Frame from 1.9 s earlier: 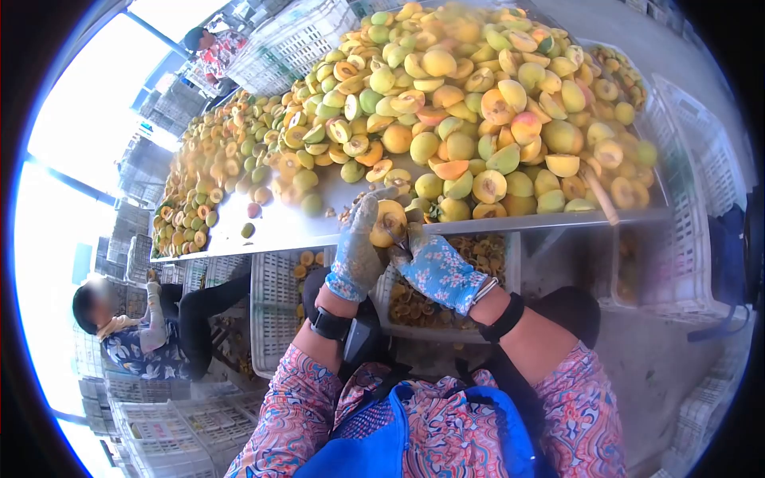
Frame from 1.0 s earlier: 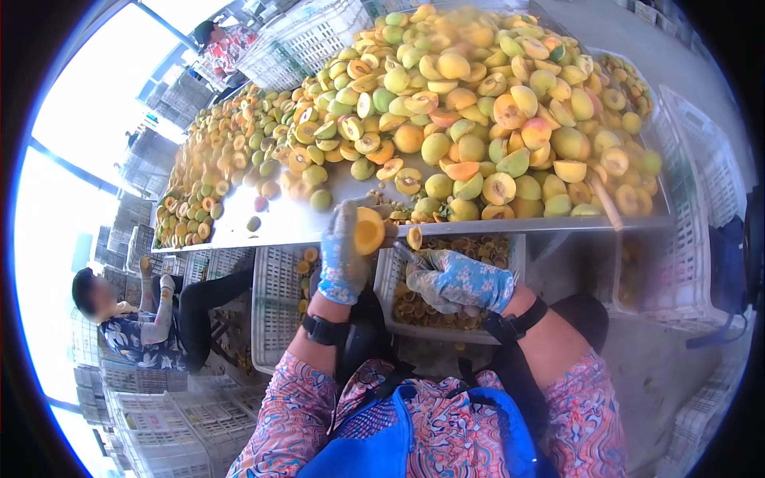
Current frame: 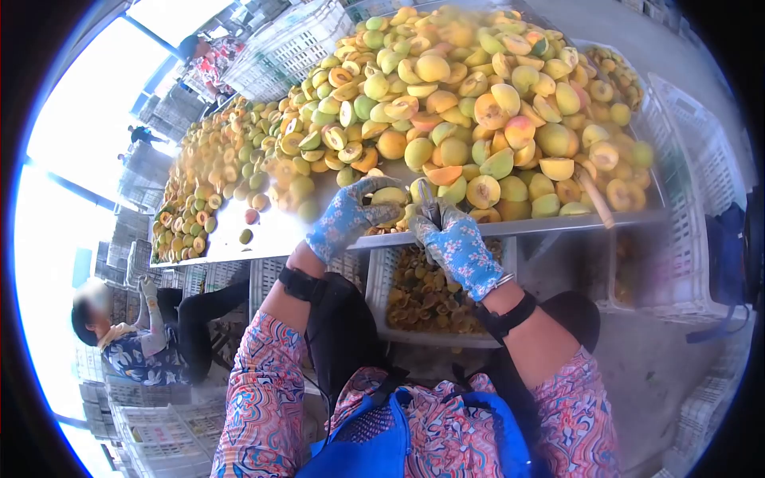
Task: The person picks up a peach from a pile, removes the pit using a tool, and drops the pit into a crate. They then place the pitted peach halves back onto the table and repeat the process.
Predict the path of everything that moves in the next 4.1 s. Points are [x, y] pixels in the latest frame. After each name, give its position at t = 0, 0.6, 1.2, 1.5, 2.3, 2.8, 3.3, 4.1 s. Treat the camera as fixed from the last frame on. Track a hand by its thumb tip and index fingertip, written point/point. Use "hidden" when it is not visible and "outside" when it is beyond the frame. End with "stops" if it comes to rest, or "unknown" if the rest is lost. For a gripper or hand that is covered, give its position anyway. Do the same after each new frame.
metal pitting tool: [428, 206] [409, 232] [398, 254] [396, 259] [399, 264] [396, 270] stops
yellow peach half: [388, 201] [383, 232] [385, 236] [385, 239] [384, 247] [385, 251] [389, 254] [390, 255]
left hand: [398, 207]/[401, 188] [368, 210]/[386, 210] [370, 217]/[393, 217] [371, 223]/[392, 220] [365, 228]/[392, 228] [365, 234]/[393, 231] [369, 230]/[398, 235] [374, 236]/[398, 238]
right hand: [413, 228]/[418, 230] [403, 255]/[407, 243] [390, 265]/[392, 256] [382, 276]/[386, 279] [383, 281]/[384, 285] [383, 287]/[393, 295] [383, 291]/[394, 297] [389, 288]/[401, 285]

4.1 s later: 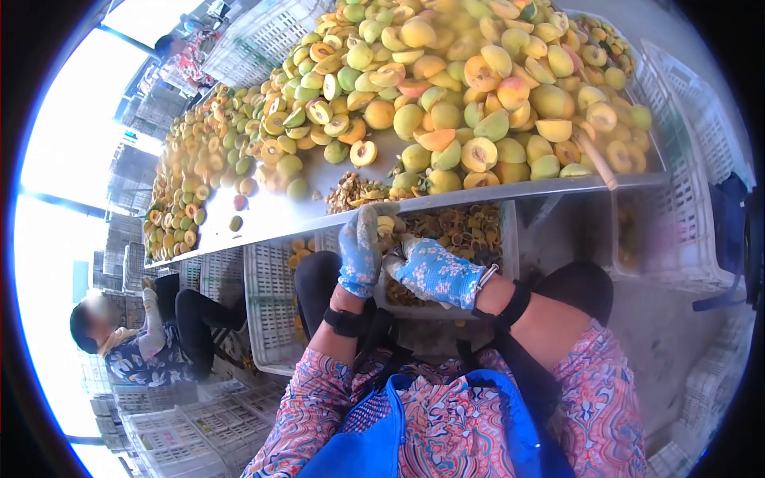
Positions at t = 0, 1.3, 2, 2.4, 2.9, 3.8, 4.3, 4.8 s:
metal pitting tool: [396, 245] [393, 252] [382, 249] [402, 243] [408, 252] [393, 192] [393, 219] [390, 238]
yellow peach half: [385, 226] [387, 233] [376, 226] [314, 254] hidden hidden hidden hidden
pale yellow peach half: [363, 153] [363, 153] [363, 153] [363, 153] [363, 153] [376, 186] [381, 198] [388, 223]
left hand: [366, 208]/[392, 208] [370, 205]/[401, 222] [354, 200]/[394, 213] [309, 227]/[323, 225] [285, 244]/[282, 231] [366, 156]/[387, 154] [363, 180]/[382, 176] [375, 194]/[396, 195]
right hand: [386, 262]/[398, 259] [381, 274]/[393, 287] [382, 271]/[386, 276] [408, 271]/[413, 241] [413, 280]/[421, 247] [387, 210]/[401, 196] [380, 229]/[391, 234] [400, 232]/[405, 261]

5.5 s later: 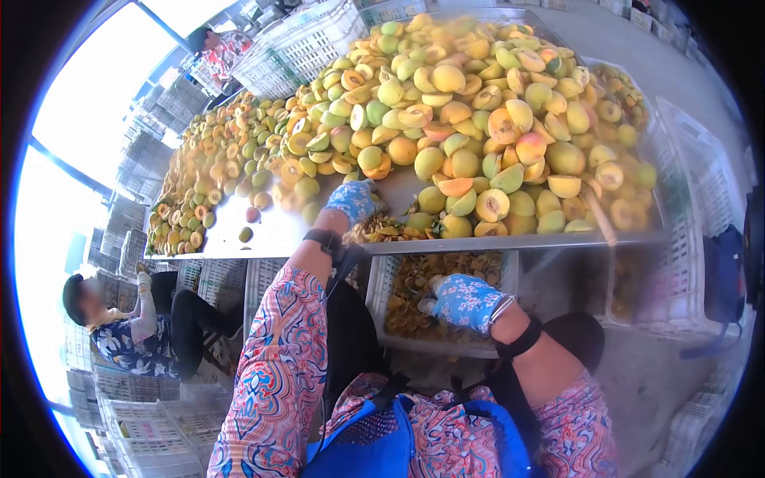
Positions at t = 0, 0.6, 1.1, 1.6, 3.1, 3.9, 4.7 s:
metal pitting tool: [408, 253] [410, 235] [416, 250] hidden [403, 232] [412, 242] [410, 262]
green-skinned peach half: [372, 197] [399, 222] [416, 235] [425, 250] hidden hidden hidden
yellow peach half: hidden hidden hidden hidden [367, 201] [407, 232] [404, 247]
left hand: [381, 203]/[369, 188] [388, 198]/[408, 197] [395, 213]/[413, 207] [397, 228]/[421, 223] [353, 179]/[377, 177] [399, 204]/[418, 204] [399, 215]/[419, 226]
right hand: [427, 307]/[440, 296] [402, 252]/[417, 239] [400, 263]/[400, 265] [410, 271]/[413, 294] [394, 252]/[404, 239] [398, 262]/[408, 247] [401, 283]/[408, 272]

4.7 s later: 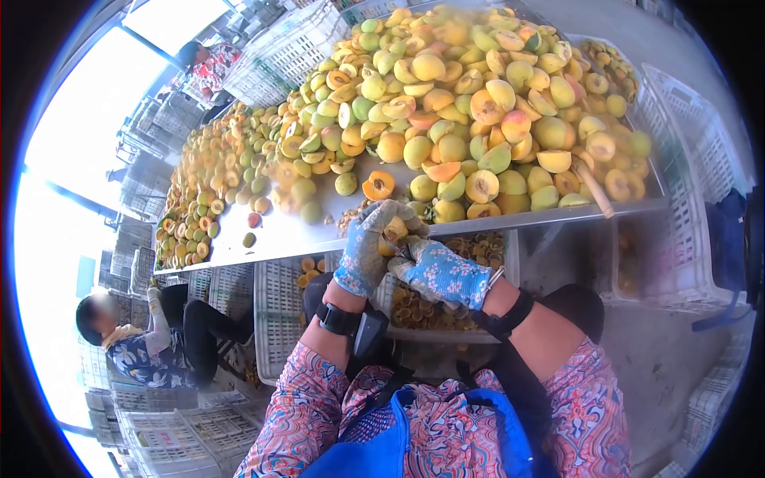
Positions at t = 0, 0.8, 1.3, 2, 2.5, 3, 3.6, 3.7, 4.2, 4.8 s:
metal pitting tool: [402, 249] [396, 252] [420, 281] [400, 213] [393, 243] [387, 245] [392, 242] [394, 241] [397, 236] [430, 295]
orange peach half: [378, 185] [378, 185] [378, 185] [384, 203] [384, 227] [387, 231] [397, 232] [398, 231] [397, 215] hidden
left hand: [384, 203]/[406, 212] [366, 210]/[396, 216] [298, 245]/[296, 239] [389, 188]/[393, 183] [369, 204]/[385, 202] [370, 209]/[384, 208] [376, 207]/[397, 208] [377, 206]/[399, 206] [375, 186]/[403, 188] [271, 291]/[272, 284]
right hand: [394, 270]/[401, 259] [393, 268]/[405, 281] [430, 300]/[438, 286] [397, 235]/[410, 229] [382, 259]/[395, 252] [380, 259]/[390, 277] [389, 261]/[397, 278] [390, 260]/[397, 277] [394, 258]/[398, 273] [434, 310]/[442, 295]

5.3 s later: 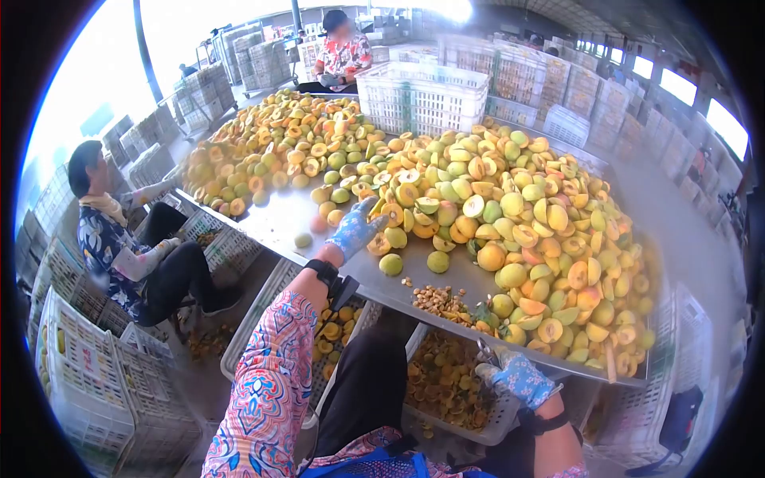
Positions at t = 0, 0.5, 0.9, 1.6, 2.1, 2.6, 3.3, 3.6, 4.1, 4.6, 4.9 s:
metal pitting tool: [486, 354] [478, 333] [471, 316] [513, 299] [493, 303] [473, 308] [476, 316] [472, 322] [483, 321] [492, 325] [480, 329]
large yellow peach half: hidden hidden hidden [492, 286] [474, 287] [477, 292] [481, 293] [480, 302] [489, 309] [494, 315] [487, 309]
left hand: [386, 221]/[374, 200] [424, 207]/[411, 196] [457, 245]/[455, 225] [496, 280]/[495, 271] [462, 263]/[477, 268] [477, 283]/[478, 272] [485, 292]/[485, 279] [478, 292]/[484, 285] [489, 291]/[498, 295] [492, 295]/[501, 299] [485, 280]/[498, 289]
right hand: [480, 367]/[482, 353] [477, 355]/[472, 344] [470, 333]/[463, 328] [497, 299]/[496, 303] [483, 314]/[491, 308] [464, 318]/[475, 313] [466, 324]/[469, 326] [464, 327]/[466, 326] [473, 333]/[474, 345] [480, 335]/[485, 350] [472, 343]/[465, 345]

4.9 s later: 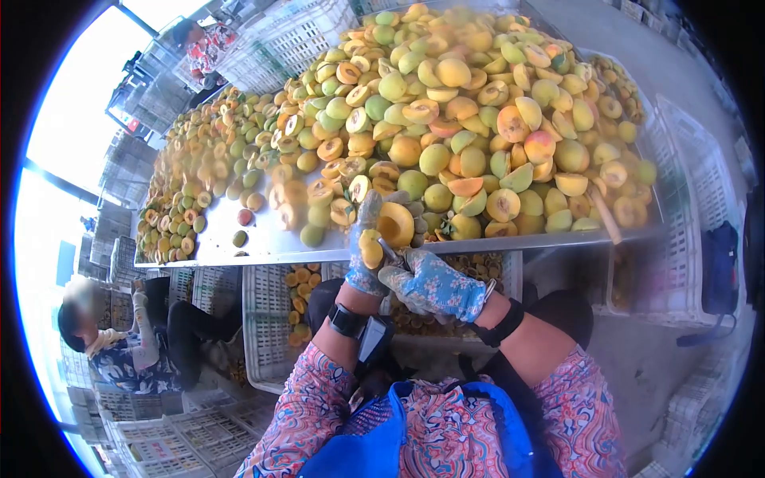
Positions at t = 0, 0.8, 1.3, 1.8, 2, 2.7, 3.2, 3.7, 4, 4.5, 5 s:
metal pitting tool: [391, 253] [396, 255] [376, 234] [380, 247] [380, 256] [393, 245] [391, 256] [391, 266] stops
golden peach half: hidden hidden [354, 230] [374, 239] [375, 244] [376, 239] [377, 241] [381, 252] [381, 252] stops
left hand: [368, 197]/[400, 195] [306, 200]/[297, 191] [350, 209]/[363, 210] [358, 214]/[381, 220] [359, 212]/[386, 224] [359, 214]/[385, 215] [352, 225]/[375, 211] [366, 225]/[390, 225] [363, 229]/[384, 230] [365, 220]/[390, 225] [373, 224]/[395, 238]
right hand: [383, 276]/[386, 278] [399, 277]/[406, 262] [376, 259]/[386, 247] [374, 271]/[384, 266] [385, 279]/[390, 263] [383, 267]/[392, 255] [384, 271]/[398, 254] [384, 278]/[397, 268] [381, 284]/[388, 279] [385, 283]/[397, 269] [385, 290]/[392, 292]

